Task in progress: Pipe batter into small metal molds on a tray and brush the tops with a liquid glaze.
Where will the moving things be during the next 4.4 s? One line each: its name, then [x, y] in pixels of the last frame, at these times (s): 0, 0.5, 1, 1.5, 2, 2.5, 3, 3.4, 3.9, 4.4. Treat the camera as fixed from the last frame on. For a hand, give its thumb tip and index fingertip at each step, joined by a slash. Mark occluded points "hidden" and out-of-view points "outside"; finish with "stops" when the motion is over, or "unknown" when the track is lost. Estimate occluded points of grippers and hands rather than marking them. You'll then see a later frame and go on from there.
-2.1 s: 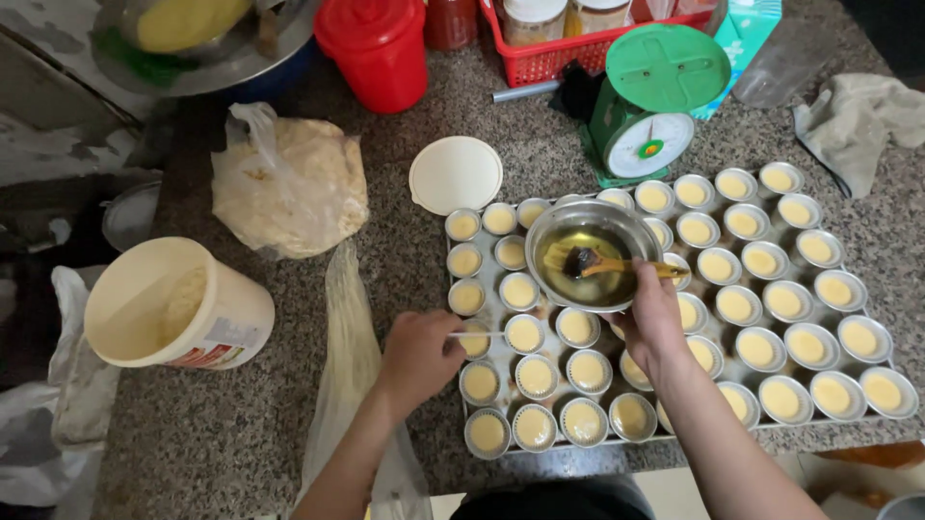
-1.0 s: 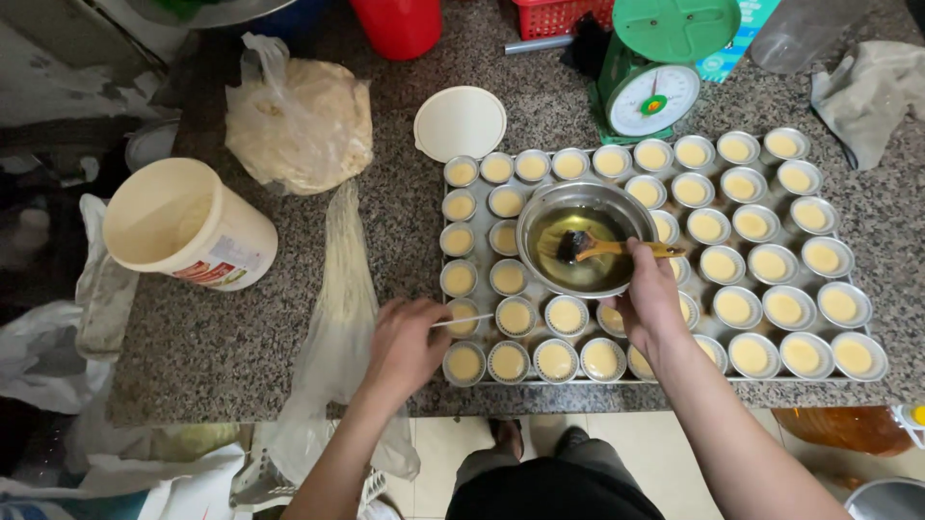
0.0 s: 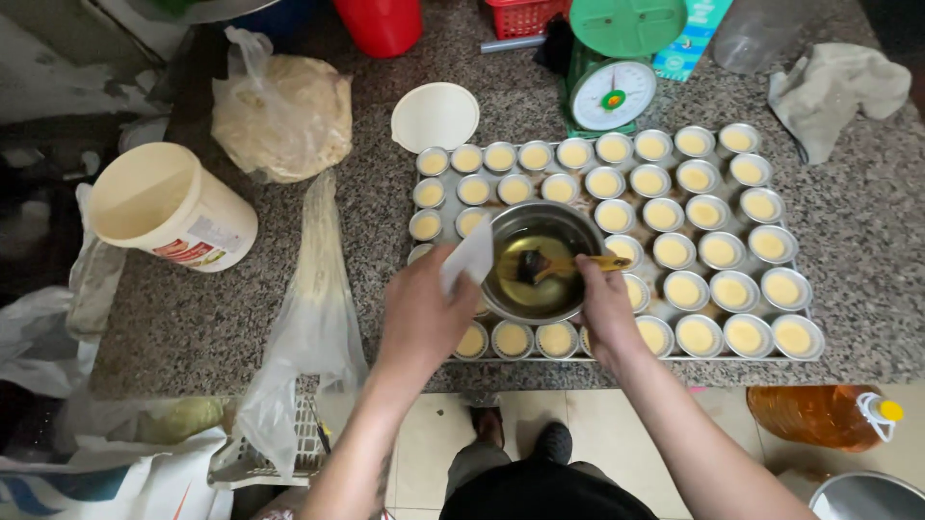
steel bowl of oil: [539, 263] [541, 267] [543, 280] [592, 277] [606, 263] [610, 247] [607, 232] [605, 215] [604, 206] [597, 196]
wooden pastry brush: [572, 266] [572, 267] [577, 282] [625, 286] [638, 274] [643, 256] [637, 242] [635, 227] [633, 218] [623, 208]
white plastic scraper: [468, 260] [503, 252] [446, 310] [466, 336] [481, 299] [460, 259] [475, 247] [475, 208] [456, 162] [471, 164]
left hand: [467, 275]/[472, 261] [505, 280]/[510, 258] [446, 330]/[447, 313] [458, 352]/[461, 341] [465, 305]/[473, 296] [467, 274]/[461, 273] [461, 249]/[468, 241] [460, 212]/[469, 206] [455, 173]/[447, 170] [459, 164]/[468, 161]
right hand: [585, 260]/[586, 266] [566, 257]/[578, 247] [582, 274]/[589, 269] [637, 278]/[637, 281] [652, 264]/[651, 272] [660, 246]/[657, 257] [651, 233]/[651, 248] [648, 214]/[647, 232] [649, 200]/[649, 221] [636, 198]/[637, 216]

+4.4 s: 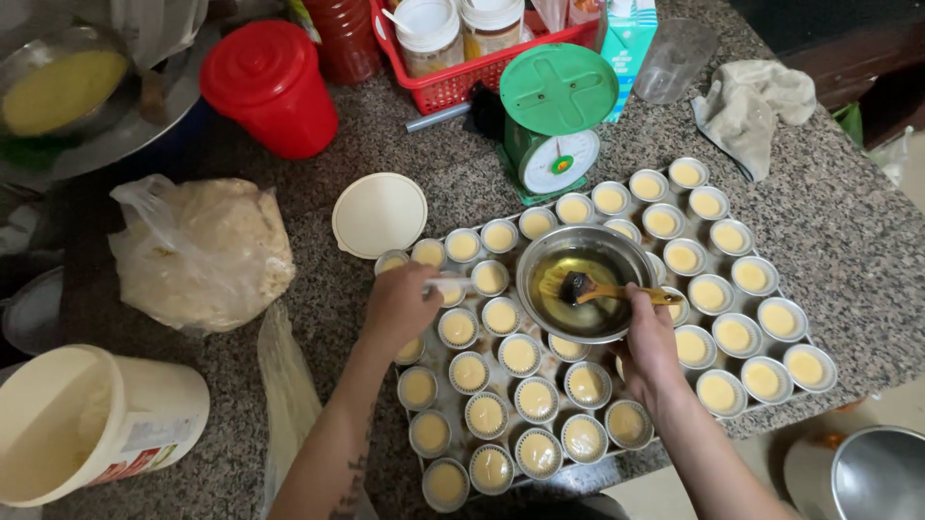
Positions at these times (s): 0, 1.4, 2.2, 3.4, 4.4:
steel bowl of oil: [587, 283] [587, 270] [559, 252] [623, 255] [644, 283]
wooden pastry brush: [619, 292] [618, 274] [591, 254] [655, 263] [677, 291]
white plastic scraper: [447, 283] [559, 246] [469, 221] [486, 253] [535, 346]
left hand: [435, 288]/[441, 279] [566, 268]/[547, 255] [469, 234]/[465, 222] [484, 269]/[477, 254] [525, 361]/[524, 349]
right hand: [632, 283]/[633, 294] [632, 263]/[630, 265] [604, 246]/[607, 253] [671, 255]/[668, 264] [695, 282]/[689, 288]

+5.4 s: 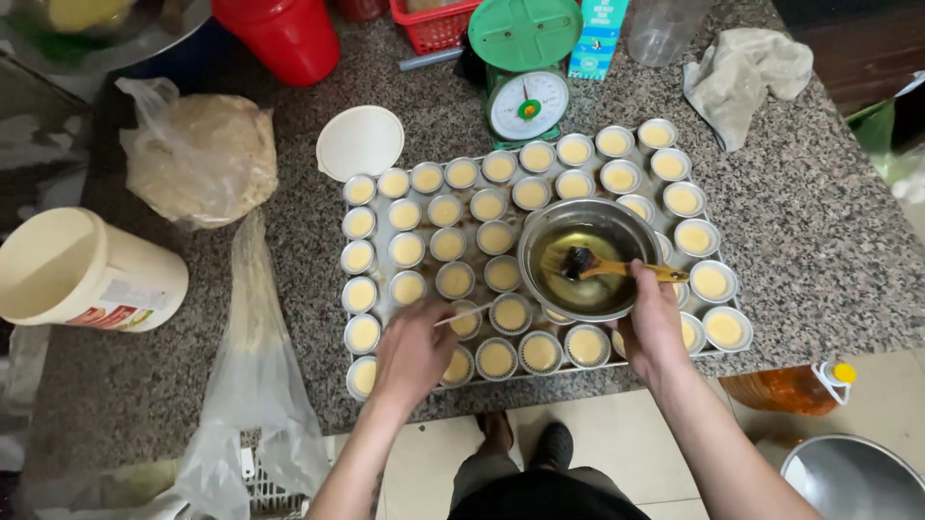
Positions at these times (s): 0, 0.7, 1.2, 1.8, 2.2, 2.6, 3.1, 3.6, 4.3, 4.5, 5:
steel bowl of oil: [588, 260] [591, 273] [622, 284] [669, 289] [673, 299] [656, 305] [618, 293] [620, 283] [647, 267] [642, 260] [634, 244]
wooden pastry brush: [622, 269] [625, 281] [657, 294] [707, 304] [712, 313] [691, 315] [654, 300] [657, 289] [681, 277] [678, 270] [670, 252]
white plastic scraper: [462, 315] [438, 358] [491, 351] [556, 367] [551, 342] [624, 288] [615, 300] [513, 298] [522, 291] [515, 268] [484, 217]
left hand: [452, 334]/[457, 314] [437, 383]/[441, 363] [493, 375]/[485, 353] [541, 374]/[551, 363] [553, 367]/[546, 343] [625, 310]/[617, 288] [612, 328]/[608, 315] [516, 318]/[509, 305] [503, 303]/[514, 292] [498, 278]/[507, 268] [487, 228]/[479, 224]
right hand: [636, 258]/[637, 266] [639, 272]/[636, 281] [675, 282]/[670, 292] [734, 295]/[720, 303] [733, 310]/[726, 312] [713, 309]/[722, 302] [668, 301]/[677, 290] [676, 284]/[677, 287] [697, 270]/[693, 278] [699, 262]/[692, 272] [687, 245]/[694, 255]

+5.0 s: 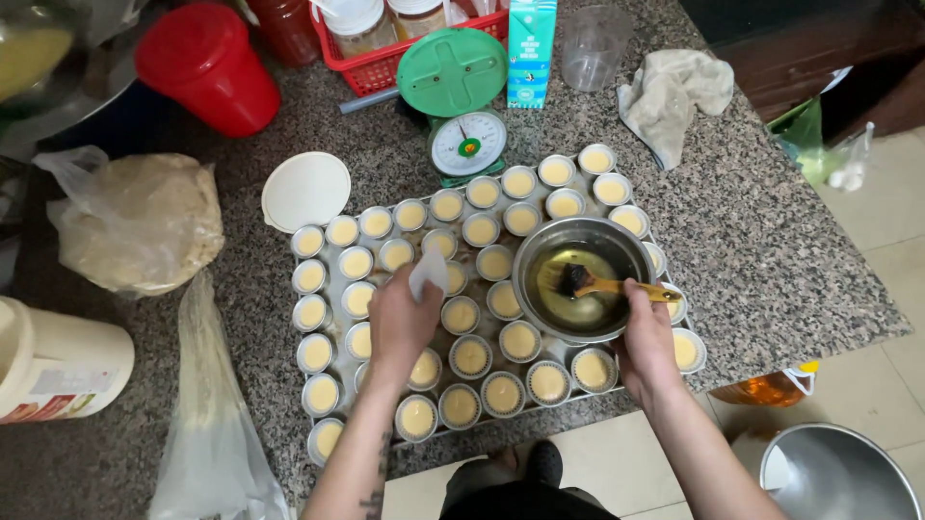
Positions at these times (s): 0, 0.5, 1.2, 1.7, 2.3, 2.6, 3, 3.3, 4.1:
steel bowl of oil: [582, 280] [569, 261] [551, 240] [556, 225] [559, 220] [562, 220] [584, 223] [589, 226] [570, 220]
wooden pastry brush: [617, 286] [602, 270] [582, 247] [587, 231] [589, 225] [593, 227] [614, 233] [618, 235] [597, 229]
white plastic scraper: [429, 272] [443, 268] [418, 219] [390, 185] [437, 182] [432, 175] [469, 151] [475, 150] [543, 181]
left hand: [432, 283]/[425, 277] [429, 274]/[438, 267] [417, 227]/[411, 224] [384, 197]/[382, 196] [426, 185]/[435, 181] [428, 183]/[426, 177] [464, 159]/[463, 152] [466, 160]/[463, 150] [535, 196]/[530, 192]
right hand: [631, 280]/[642, 285] [617, 257]/[620, 271] [596, 233]/[600, 250] [600, 222]/[603, 236] [602, 215]/[606, 232] [606, 213]/[610, 230] [631, 222]/[634, 239] [634, 228]/[637, 243] [607, 210]/[628, 224]

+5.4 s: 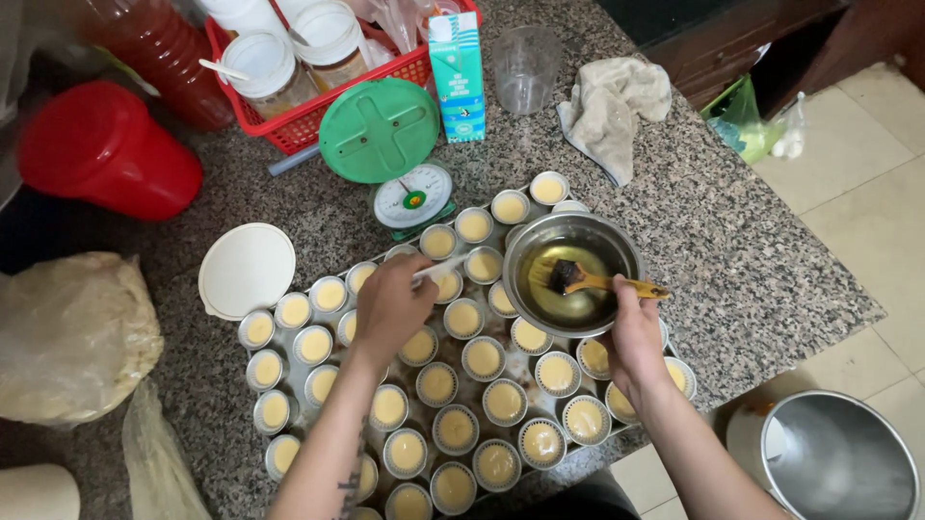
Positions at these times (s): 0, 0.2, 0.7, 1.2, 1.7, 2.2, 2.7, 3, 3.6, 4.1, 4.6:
steel bowl of oil: [572, 274] [576, 275] [598, 290] [622, 301] [651, 317] [661, 336] [686, 347] [706, 346] [745, 363] [723, 369] [685, 366]
wooden pastry brush: [607, 283] [611, 284] [635, 305] [662, 313] [690, 327] [705, 345] [729, 354] [747, 355] [788, 377] [766, 378] [721, 371]
white plastic scraper: [441, 269] [446, 282] [455, 303] [480, 348] [513, 402] [517, 411] [547, 452] [585, 479] [610, 431] [702, 413] [725, 396]
left hand: [429, 283]/[434, 272] [429, 289]/[439, 280] [454, 322]/[450, 304] [481, 371]/[476, 355] [501, 421]/[510, 403] [523, 437]/[516, 421] [559, 481]/[546, 454] [576, 494]/[582, 480] [623, 463]/[603, 427] [710, 441]/[688, 416] [733, 434]/[706, 402]
right hand: [623, 273]/[626, 280] [628, 275]/[629, 284] [652, 298]/[654, 305] [681, 306]/[679, 308] [716, 320]/[705, 323] [729, 335]/[716, 333] [758, 348]/[742, 345] [781, 350]/[761, 350] [823, 374]/[801, 371] [798, 376]/[787, 367] [742, 370]/[738, 351]

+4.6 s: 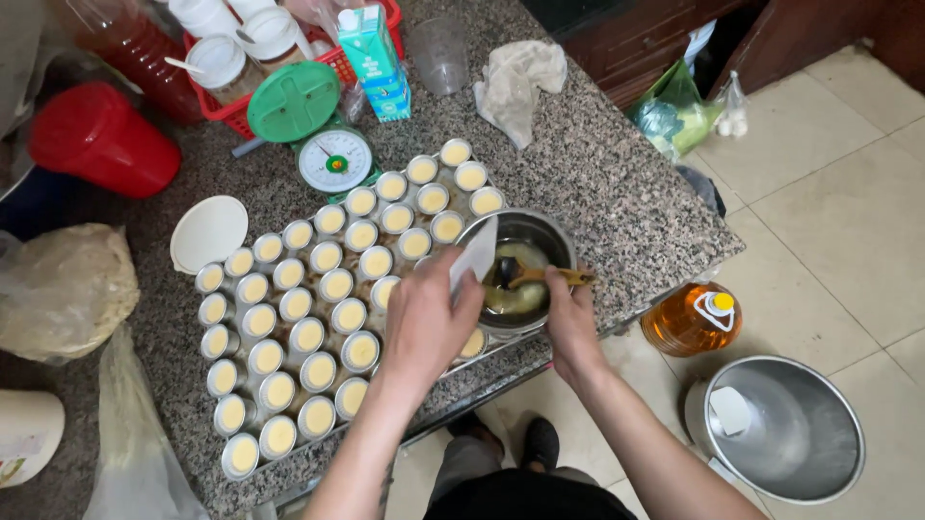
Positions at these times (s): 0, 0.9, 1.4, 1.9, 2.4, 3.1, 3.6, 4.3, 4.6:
steel bowl of oil: [515, 272] [539, 247] [543, 240] [532, 225] [515, 206] [496, 166] [496, 154] [520, 153] [526, 153]
wooden pastry brush: [543, 274] [568, 257] [573, 250] [561, 233] [542, 214] [524, 166] [523, 153] [545, 155] [551, 154]
white plastic scraper: [476, 256] [431, 282] [425, 276] [404, 247] [390, 215] [377, 186] [359, 146] [408, 140] [400, 127]
left hand: [472, 279]/[471, 266] [433, 296]/[430, 294] [410, 291]/[424, 278] [402, 261]/[406, 255] [383, 227]/[386, 223] [365, 199]/[371, 194] [361, 154]/[359, 161] [396, 147]/[403, 143] [400, 141]/[400, 142]
right hand: [545, 264]/[569, 263] [579, 243]/[593, 250] [586, 235]/[595, 246] [571, 224]/[583, 235] [550, 201]/[563, 218] [529, 152]/[540, 169] [528, 139]/[541, 156] [551, 140]/[563, 161] [557, 141]/[570, 160]

